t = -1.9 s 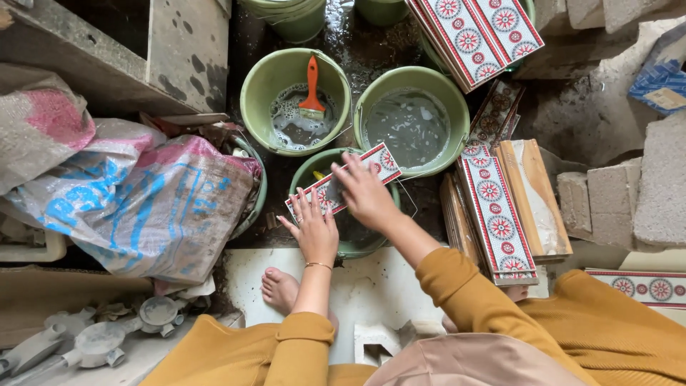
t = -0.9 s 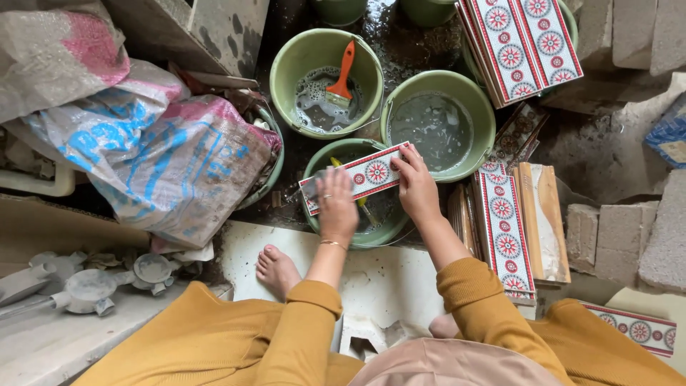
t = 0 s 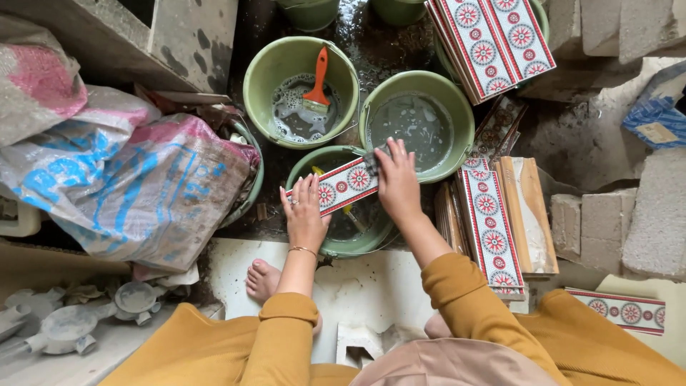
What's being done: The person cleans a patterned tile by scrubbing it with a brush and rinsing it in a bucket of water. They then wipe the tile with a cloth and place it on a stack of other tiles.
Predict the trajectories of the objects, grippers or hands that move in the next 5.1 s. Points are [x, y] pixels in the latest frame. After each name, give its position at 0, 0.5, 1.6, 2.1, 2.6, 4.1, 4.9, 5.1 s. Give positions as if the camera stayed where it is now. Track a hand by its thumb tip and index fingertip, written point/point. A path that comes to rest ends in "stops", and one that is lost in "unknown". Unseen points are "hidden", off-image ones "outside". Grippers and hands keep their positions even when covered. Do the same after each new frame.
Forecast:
grey scrubbing cloth: [374, 161] [373, 160] hidden [347, 221] [331, 180] [327, 189] [342, 170] [320, 183]
left hand: [329, 219]/[317, 176] [329, 218]/[316, 176] [319, 185]/[316, 168] [334, 213]/[311, 173] [334, 220]/[317, 172] [325, 231]/[314, 181] [321, 230]/[309, 182] [319, 228]/[308, 183]
right hand: [381, 170]/[376, 152] [375, 171]/[373, 150] [347, 223]/[343, 213] [347, 231]/[344, 224] [326, 202]/[315, 187] [320, 221]/[308, 209] [353, 190]/[336, 179] [334, 221]/[315, 213]

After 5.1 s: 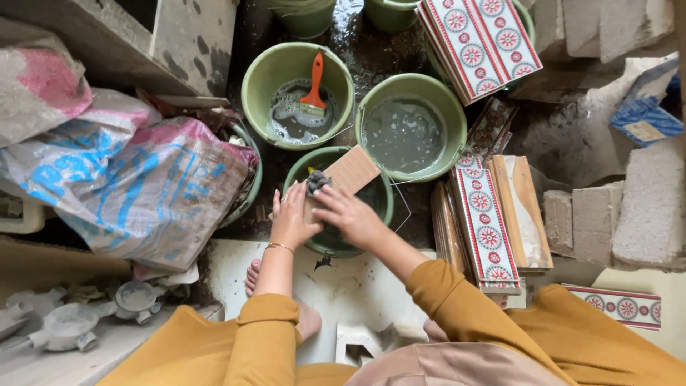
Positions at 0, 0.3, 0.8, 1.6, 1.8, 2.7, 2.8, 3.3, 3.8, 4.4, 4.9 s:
red and white patterned tile: [334, 184] [330, 190] [330, 191] [308, 177] [304, 177] [327, 178] stops
grey scrubbing cloth: [318, 182] [355, 158] [392, 167] [421, 146] [391, 190] [346, 232] [347, 228] [351, 194] [364, 160] [397, 157] [351, 161]
left hand: [318, 228]/[306, 183] [319, 228]/[307, 182] [351, 186]/[344, 175] [293, 185]/[276, 188] [291, 183]/[274, 187] [309, 192]/[305, 194] [311, 188]/[308, 191] [321, 187]/[324, 193] [320, 189]/[326, 196] [321, 193]/[330, 200] [349, 191]/[324, 158]
right hand: [332, 220]/[314, 212] [379, 173]/[361, 164] [406, 167]/[393, 153] [435, 149]/[429, 133] [402, 178]/[388, 172] [343, 242]/[349, 235] [343, 235]/[345, 228] [342, 193]/[356, 199] [368, 171]/[367, 155] [389, 163]/[397, 152] [353, 189]/[347, 173]

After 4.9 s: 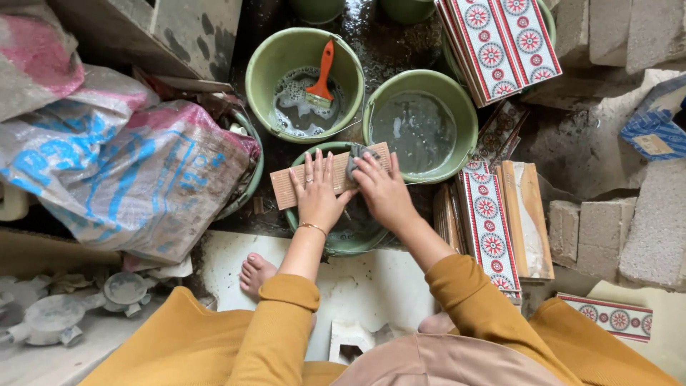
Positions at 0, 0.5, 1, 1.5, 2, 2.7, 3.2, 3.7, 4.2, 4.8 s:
grey scrubbing cloth: [359, 160] [349, 167] [341, 172] [387, 156] [397, 161] [339, 178] [344, 178] [337, 185] [340, 185] [414, 159]
left hand: [355, 191]/[330, 155] [354, 193]/[329, 159] [353, 196]/[328, 158] [357, 194]/[329, 160] [356, 194]/[327, 160] [351, 197]/[326, 161] [354, 198]/[327, 160] [350, 194]/[326, 159] [353, 197]/[328, 160] [348, 200]/[336, 168]
right hand: [359, 189]/[354, 173] [352, 183]/[343, 173] [349, 192]/[337, 178] [390, 166]/[387, 150] [399, 173]/[394, 156] [348, 194]/[335, 183] [357, 193]/[344, 183] [346, 200]/[333, 192] [352, 198]/[338, 190] [414, 170]/[413, 153]

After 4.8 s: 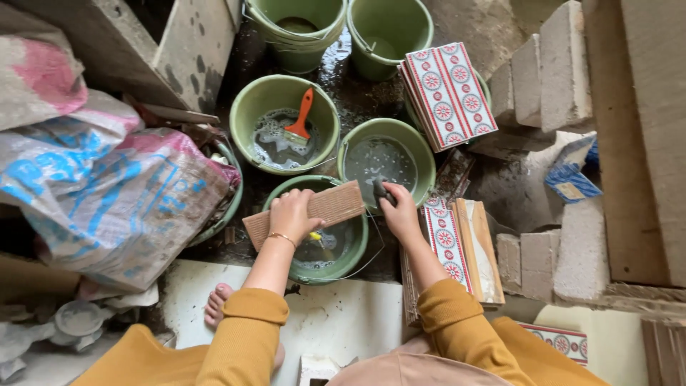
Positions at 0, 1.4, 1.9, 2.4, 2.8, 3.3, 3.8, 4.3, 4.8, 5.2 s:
red and white patterned tile: [304, 214] [313, 226] [310, 226] [314, 225] [322, 221] [319, 222] [321, 222] [340, 196] [353, 181] [368, 183]
grey scrubbing cloth: [383, 191] [354, 194] [353, 195] [358, 195] [368, 195] [379, 195] [391, 195] [385, 184] [379, 172] [374, 162]
left hand: [322, 226]/[312, 196] [328, 239]/[314, 190] [326, 242]/[309, 194] [311, 221]/[287, 190] [273, 221]/[253, 204] [289, 223]/[266, 206] [316, 225]/[300, 207] [335, 197]/[328, 188] [350, 186]/[340, 172] [364, 187]/[355, 174]
right hand: [383, 200]/[381, 185] [361, 209]/[351, 196] [358, 211]/[352, 196] [361, 212]/[357, 194] [297, 256]/[280, 245] [309, 244]/[293, 233] [389, 202]/[391, 185] [386, 187]/[377, 179] [401, 165]/[399, 162] [376, 173]/[370, 158]

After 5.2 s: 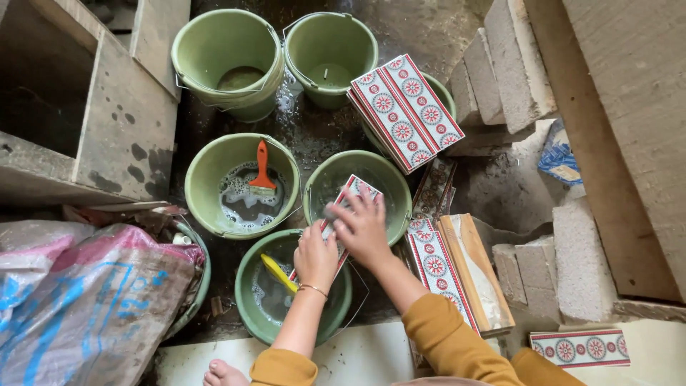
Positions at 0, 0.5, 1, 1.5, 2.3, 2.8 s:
red and white patterned tile: [337, 231] [355, 207] [353, 199] [332, 210] [344, 207] [366, 203]
grey scrubbing cloth: [333, 212] [403, 166] [370, 198] [361, 217] [360, 214] [374, 196]
left hand: [332, 237]/[322, 224] [348, 217]/[337, 203] [356, 182]/[344, 177] [322, 208]/[317, 194] [340, 203]/[336, 188] [357, 213]/[356, 205]
right hand: [338, 223]/[329, 208] [388, 174]/[405, 155] [366, 203]/[367, 184] [364, 218]/[364, 205] [358, 219]/[356, 210] [358, 203]/[372, 180]

